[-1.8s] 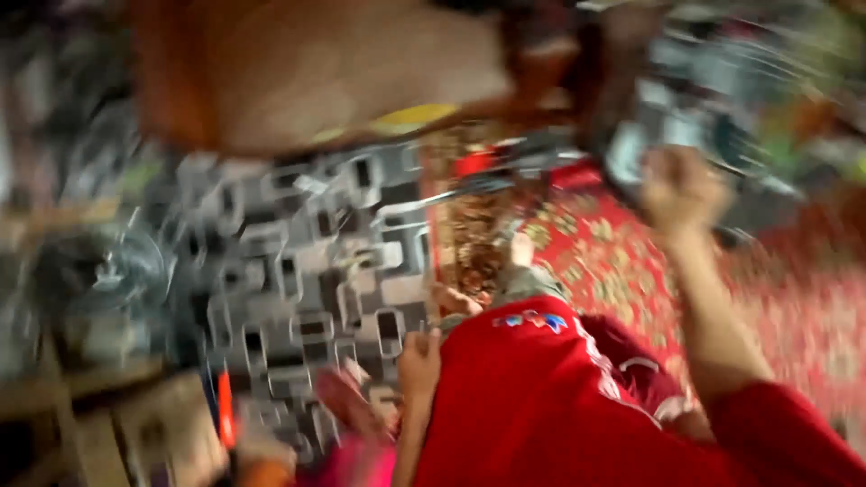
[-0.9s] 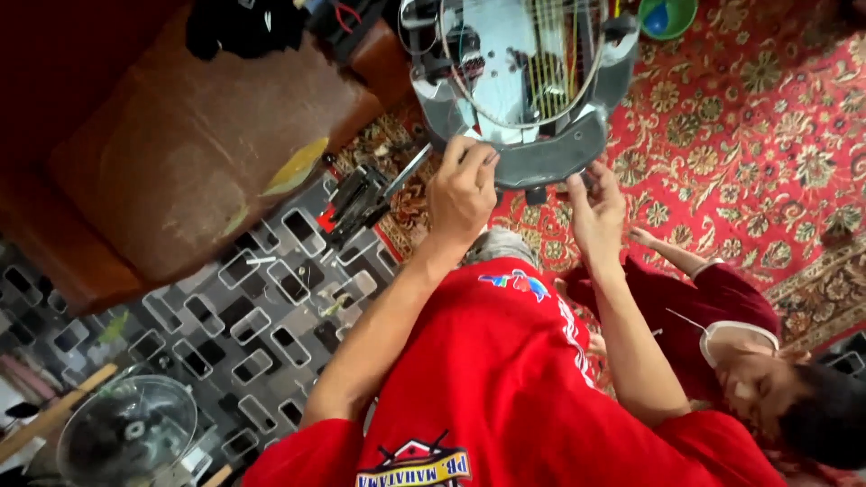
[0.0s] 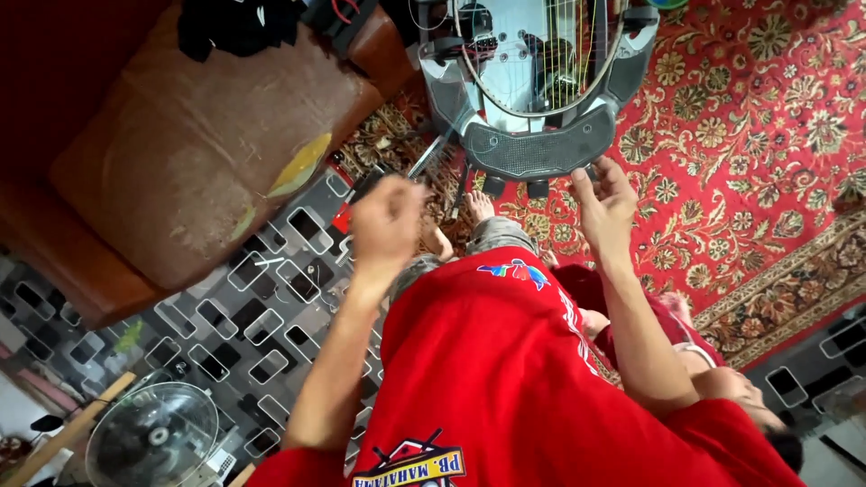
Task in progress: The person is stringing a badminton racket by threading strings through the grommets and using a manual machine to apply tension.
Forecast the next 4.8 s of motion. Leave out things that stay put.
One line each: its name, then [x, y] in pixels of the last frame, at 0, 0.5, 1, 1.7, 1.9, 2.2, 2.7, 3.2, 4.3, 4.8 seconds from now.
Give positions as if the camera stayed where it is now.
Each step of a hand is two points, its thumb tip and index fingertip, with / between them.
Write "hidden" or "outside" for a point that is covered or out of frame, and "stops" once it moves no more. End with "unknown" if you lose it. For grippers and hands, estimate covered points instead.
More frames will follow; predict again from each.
orange badminton racket: [539, 34] [540, 65] [597, 37] stops
grey stringing machine turntable: [537, 68] [532, 89] [577, 57] stops
black and red crank tensioner: [363, 189] [363, 189] [363, 189] [370, 208] [361, 208] [376, 211] [395, 205] [390, 204] [383, 208] [374, 201]
orange-handled stringing tool: hidden [237, 303] [375, 302] [338, 289] [337, 289] [346, 294] [355, 297] [349, 292] [343, 299] [413, 229]
left hand: [413, 190]/[415, 197] [187, 267]/[168, 264] [356, 247]/[371, 259] [333, 236]/[348, 247] [323, 237]/[343, 254] [339, 240]/[353, 255] [368, 255]/[362, 248] [357, 239]/[369, 250] [354, 264]/[351, 253] [504, 133]/[523, 115]
right hand: [578, 173]/[588, 154] [585, 171]/[591, 153] [633, 196]/[652, 177] outside/[820, 453] outside outside outside/[786, 470] outside/[780, 484] [602, 409]/[630, 298] [532, 303]/[566, 234]

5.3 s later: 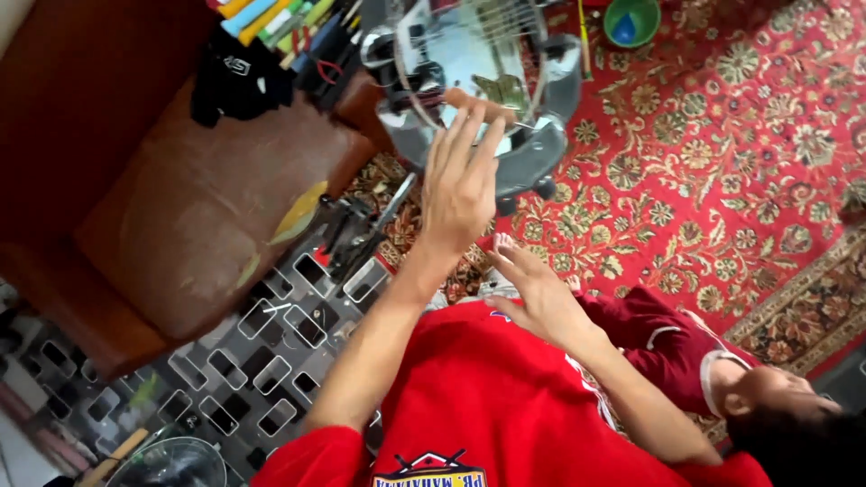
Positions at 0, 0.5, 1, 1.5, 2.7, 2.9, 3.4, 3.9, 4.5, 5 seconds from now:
black and red crank tensioner: [348, 237] [348, 237] [382, 198] [388, 202] [406, 190] [399, 184] [398, 194] [400, 203] [406, 191] [398, 187]
left hand: [488, 154]/[499, 118] [276, 254]/[260, 234] [275, 299]/[268, 275] [280, 306]/[273, 282] [327, 285]/[326, 267] [345, 255]/[348, 251] [385, 248]/[379, 244] [374, 249]/[381, 250] [377, 248]/[379, 250] [386, 247]/[375, 240]
right hand: [485, 302]/[487, 251] [369, 290]/[379, 277] [382, 257]/[393, 260] [385, 249]/[375, 246] [423, 230]/[417, 248] [426, 241]/[412, 243] [363, 237]/[389, 236] [356, 247]/[413, 236] [364, 247]/[411, 227] [374, 249]/[425, 231]

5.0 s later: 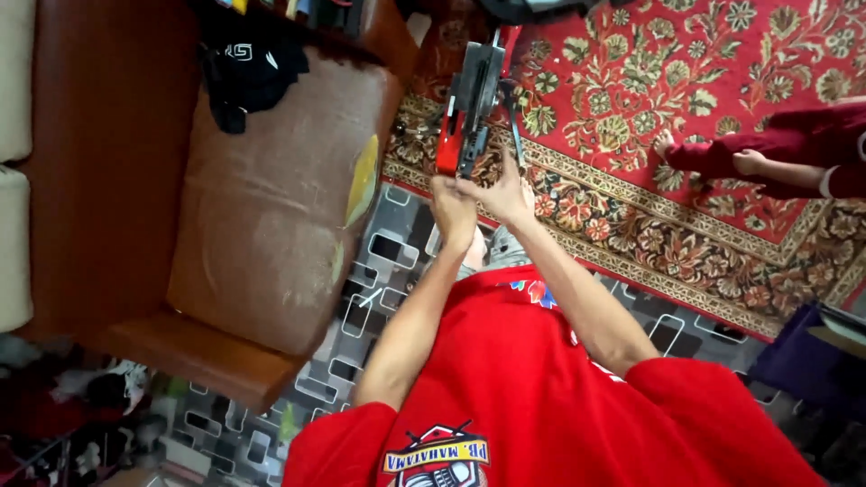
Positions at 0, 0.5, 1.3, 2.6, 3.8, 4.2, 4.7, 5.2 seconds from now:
grey stringing machine turntable: [541, 5] [541, 5] [541, 5] [541, 5] outside outside outside outside
black and red crank tensioner: [468, 108] [461, 117] [459, 119] [358, 172] stops
orange-handled stringing tool: hidden hidden hidden hidden [320, 42] [262, 50] [250, 55] [250, 55]
left hand: [468, 189]/[454, 188] [444, 192]/[441, 193] [458, 203]/[441, 191] [397, 196]/[382, 197] [318, 44]/[306, 9] [272, 11]/[252, 11] [407, 79]/[389, 76] [427, 108]/[467, 103]
right hand: [462, 193]/[501, 153] [470, 201]/[498, 175] [446, 197]/[482, 164] [564, 185]/[600, 172] outside outside [545, 7]/[528, 46] outside/[509, 36]

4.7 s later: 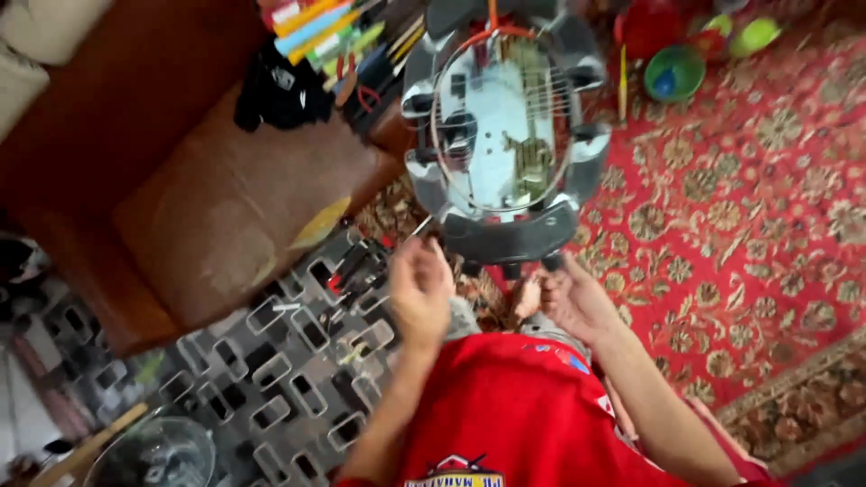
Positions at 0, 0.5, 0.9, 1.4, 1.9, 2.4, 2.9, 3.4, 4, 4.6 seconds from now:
left hand: [440, 254]/[429, 241] [446, 252]/[478, 267] [458, 240]/[466, 252] [455, 238]/[469, 252] [459, 239]/[470, 257] [469, 244]/[469, 249] [457, 237]/[468, 255] [441, 238]/[468, 264] [452, 231]/[470, 255] [485, 251]/[474, 252]
right hand: [573, 249]/[545, 265] [564, 232]/[536, 249] [545, 238]/[535, 247] [566, 232]/[536, 240] [533, 239]/[536, 243] [530, 243]/[549, 239] [534, 245]/[541, 244] [524, 248]/[537, 244] [553, 245]/[542, 249] [548, 254]/[550, 255]

